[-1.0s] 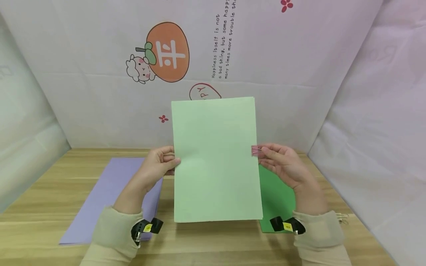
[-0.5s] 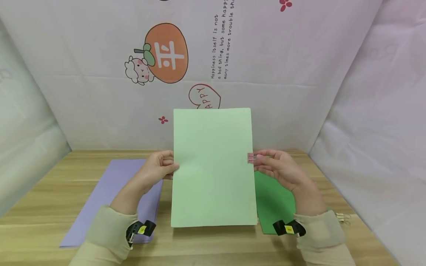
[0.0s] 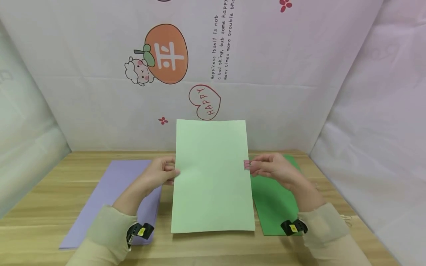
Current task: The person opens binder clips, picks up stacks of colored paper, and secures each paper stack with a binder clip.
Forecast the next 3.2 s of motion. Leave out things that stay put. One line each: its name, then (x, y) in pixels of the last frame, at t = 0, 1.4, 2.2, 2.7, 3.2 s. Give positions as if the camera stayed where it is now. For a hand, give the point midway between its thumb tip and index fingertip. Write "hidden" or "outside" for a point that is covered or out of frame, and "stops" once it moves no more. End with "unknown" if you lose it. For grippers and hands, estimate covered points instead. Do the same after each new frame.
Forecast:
light green paper stack: (212, 176) (211, 192) (212, 196) stops
pink binder clip: (248, 165) (240, 179) (239, 182) stops
left hand: (185, 169) (187, 177) (189, 183) (183, 181) (178, 184)
right hand: (255, 165) (245, 178) (242, 184) (244, 184) (265, 175)

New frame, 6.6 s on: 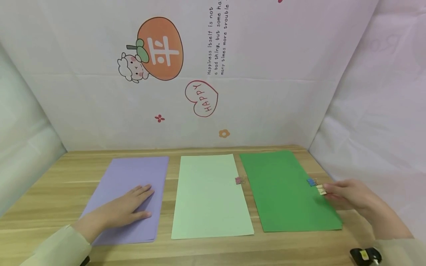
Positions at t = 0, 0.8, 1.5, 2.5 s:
yellow binder clip: (322, 190) (289, 170) (270, 160) (255, 157)
right hand: (329, 188) (295, 166) (278, 158) (262, 154)

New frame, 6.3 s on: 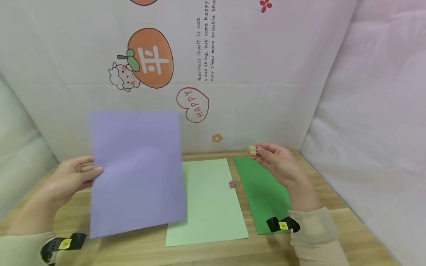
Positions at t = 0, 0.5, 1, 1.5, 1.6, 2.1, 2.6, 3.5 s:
purple paper stack: (138, 172) (156, 169) (172, 166) (181, 165) (182, 165) (183, 166) (184, 165) (165, 166)
yellow binder clip: (253, 151) (248, 149) (234, 152) (231, 154) (231, 154) (230, 156) (224, 159) (207, 160)
left hand: (102, 163) (121, 162) (140, 161) (148, 159) (149, 159) (152, 160) (153, 160) (131, 160)
right hand: (259, 150) (253, 148) (241, 152) (239, 153) (238, 154) (237, 155) (233, 158) (214, 159)

